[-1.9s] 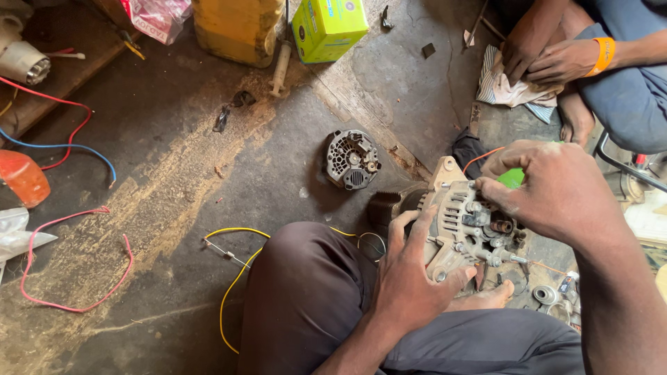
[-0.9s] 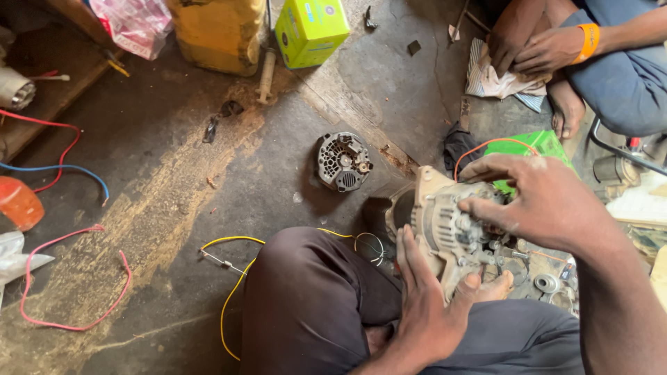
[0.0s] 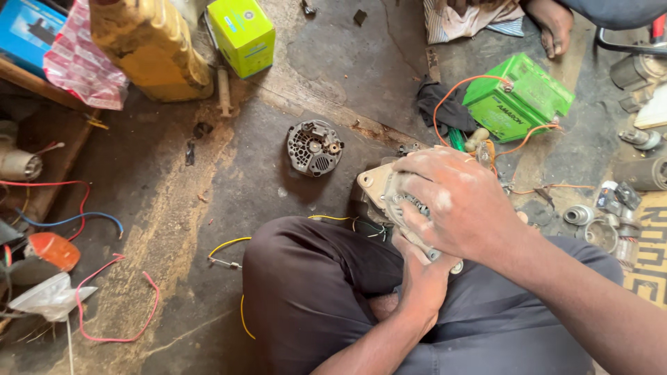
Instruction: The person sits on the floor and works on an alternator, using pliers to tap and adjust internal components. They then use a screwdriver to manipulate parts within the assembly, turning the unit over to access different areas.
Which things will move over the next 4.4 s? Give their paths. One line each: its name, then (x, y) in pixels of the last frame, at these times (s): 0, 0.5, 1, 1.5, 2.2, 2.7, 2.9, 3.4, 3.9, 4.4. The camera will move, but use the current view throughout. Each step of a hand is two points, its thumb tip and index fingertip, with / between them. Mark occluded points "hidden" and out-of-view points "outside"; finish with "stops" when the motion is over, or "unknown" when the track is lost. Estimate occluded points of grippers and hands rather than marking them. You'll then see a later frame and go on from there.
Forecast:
silver alternator: (406, 203) (403, 203) (404, 202) (409, 201) (431, 195) (430, 205) (427, 216) (404, 232) (436, 200) (455, 190)
orange cloth: hidden hidden hidden (470, 184) (470, 184) (470, 184) (470, 184) (499, 184) (580, 141) (538, 163)
long thin metal bolt: hidden hidden hidden hidden hidden hidden hidden hidden (497, 176) (476, 180)
left hand: (465, 243)/(413, 214) (469, 246)/(420, 209) (467, 249)/(420, 214) (459, 253)/(429, 217) (433, 236)/(391, 215) (398, 216)/(387, 201) (388, 232)/(383, 220) (363, 245)/(350, 230) (400, 197)/(394, 192) (410, 187)/(405, 173)
right hand: (405, 203)/(403, 186) (404, 209)/(401, 196) (402, 210)/(394, 186) (409, 203)/(403, 187) (552, 154)/(539, 125) (482, 199)/(478, 182) (478, 200)/(472, 175) (533, 173)/(542, 174) (540, 170)/(554, 151) (478, 193)/(484, 190)

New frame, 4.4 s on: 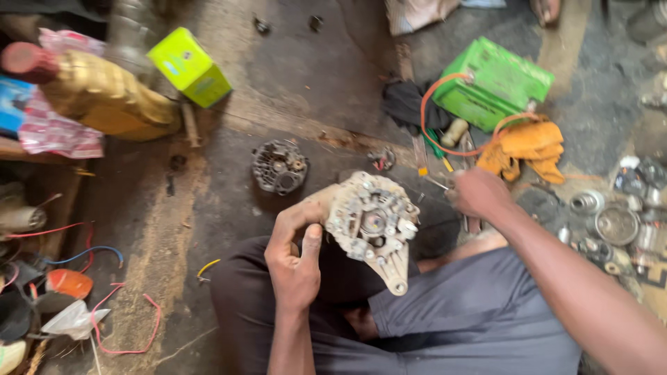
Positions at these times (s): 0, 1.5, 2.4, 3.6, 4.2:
silver alternator: (371, 221) (331, 252) (333, 256) (354, 248) (368, 240)
left hand: (321, 224)/(317, 210) (333, 281)/(315, 201) (318, 265)/(318, 215) (321, 245)/(312, 222) (321, 225)/(323, 211)
right hand: (446, 194)/(454, 189) (339, 253)/(330, 244) (337, 246)/(314, 228) (502, 204)/(499, 187) (458, 173)/(462, 169)

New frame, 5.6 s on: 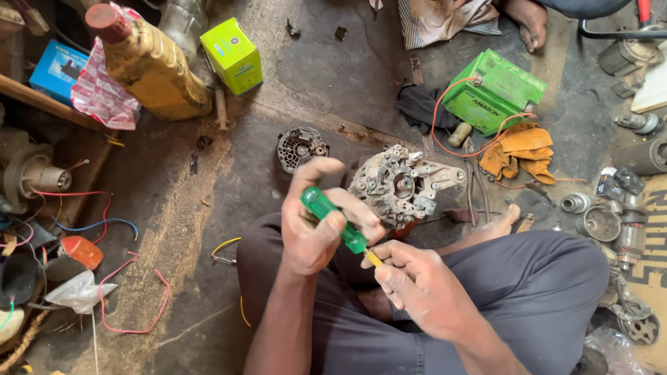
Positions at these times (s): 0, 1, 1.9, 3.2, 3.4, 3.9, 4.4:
silver alternator: (398, 187) (398, 187) (398, 187) (386, 206) (387, 209) (397, 205) (393, 203)
green-handled screwdriver with yellow shaft: (352, 240) (360, 211) (376, 214) (440, 156) (443, 150) (450, 155) (434, 158)
left hand: (338, 216)/(339, 156) (326, 185)/(314, 170) (346, 201)/(320, 179) (358, 191)/(361, 157) (367, 191)/(363, 157) (359, 186)/(366, 163) (357, 185)/(362, 161)
right hand: (374, 268)/(364, 267) (467, 266)/(491, 266) (423, 245)/(437, 229) (378, 186)/(384, 179) (382, 188)/(384, 157) (411, 169)/(402, 164) (392, 180)/(400, 165)

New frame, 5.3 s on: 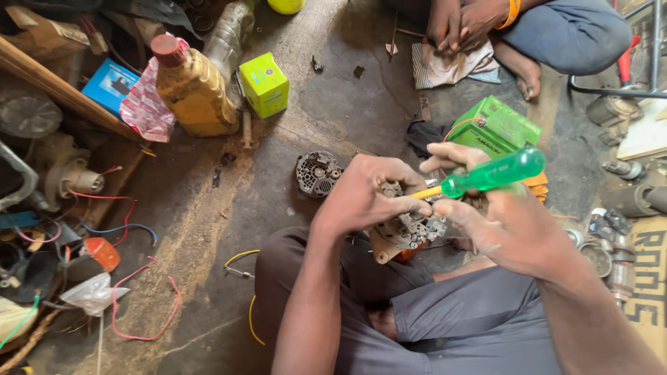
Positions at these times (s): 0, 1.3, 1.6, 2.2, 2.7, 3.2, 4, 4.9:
silver alternator: (409, 224) (395, 223) (395, 219) (399, 220) (402, 222) (404, 220) (403, 221) (407, 216)
green-handled screwdriver with yellow shaft: (459, 184) (484, 197) (492, 199) (466, 189) (471, 189) (453, 181) (460, 184) (441, 178)
left hand: (422, 209)/(418, 187) (414, 209)/(431, 190) (411, 211)/(431, 190) (407, 209)/(421, 187) (408, 208)/(424, 189) (404, 205)/(420, 189) (403, 209)/(419, 192) (403, 200)/(416, 188)
right hand: (437, 203)/(431, 145) (587, 213)/(575, 164) (613, 210)/(591, 168) (569, 203)/(543, 151) (577, 197)/(554, 175) (535, 190)/(536, 134) (535, 176)/(528, 151) (493, 167)/(459, 155)

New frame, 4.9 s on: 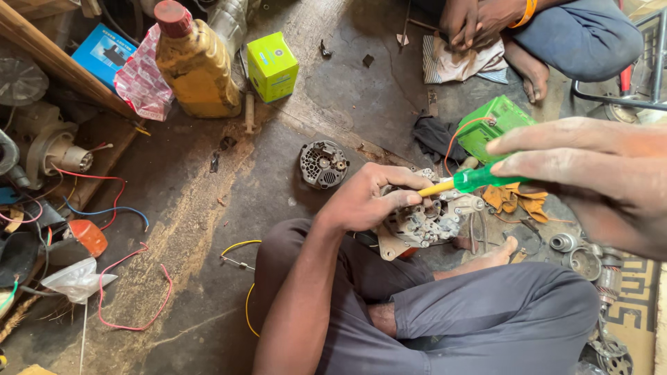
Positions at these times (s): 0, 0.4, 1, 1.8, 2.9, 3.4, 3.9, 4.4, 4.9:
silver alternator: (422, 217) (423, 216) (436, 221) (446, 209) (432, 198) (411, 195) (396, 201) stops
green-handled screwdriver with yellow shaft: (467, 181) (471, 184) (481, 184) (519, 240) (467, 219) (505, 235) (512, 233) stops
left hand: (419, 200)/(432, 188) (417, 201)/(430, 192) (425, 202)/(437, 188) (462, 257)/(470, 239) (452, 250)/(454, 233) (447, 256)/(466, 213) (443, 251)/(454, 236) (449, 251)/(454, 238) (442, 237)/(458, 212)
right hand: (533, 174)/(504, 160) (534, 178)/(520, 162) (533, 182)/(546, 158) (567, 246)/(575, 195) (463, 249)/(463, 223) (474, 245)/(482, 229) (481, 241)/(483, 226) (478, 246)/(477, 233) (475, 247)/(472, 231)

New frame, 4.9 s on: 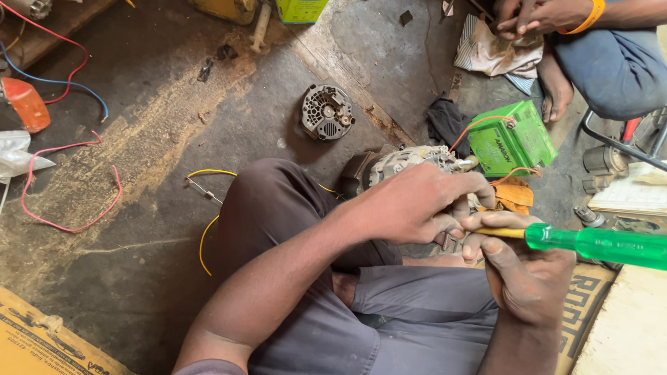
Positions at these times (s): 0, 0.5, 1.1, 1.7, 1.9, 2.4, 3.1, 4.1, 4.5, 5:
silver alternator: (419, 167) (419, 167) (425, 164) (436, 168) (455, 170) (485, 197) (455, 205) (465, 210) (430, 177) (411, 167)
green-handled screwdriver with yellow shaft: (540, 236) (539, 236) (531, 229) (515, 231) (525, 240) (564, 285) (603, 268) (555, 245) (546, 232) (559, 244)
left hand: (456, 220)/(487, 200) (462, 234)/(499, 190) (446, 224)/(496, 190) (441, 228)/(507, 160) (450, 235)/(516, 188) (456, 242)/(502, 153) (419, 222)/(487, 162) (454, 238)/(497, 194) (468, 236)/(477, 220) (465, 233)/(474, 215)
right hand: (485, 241)/(489, 224) (483, 232)/(489, 218) (473, 217)/(482, 210) (473, 222)/(471, 218) (484, 231)/(481, 226) (532, 276)/(532, 267) (572, 263)/(558, 252) (511, 237)/(532, 217) (499, 227)/(521, 218) (502, 236)/(521, 216)

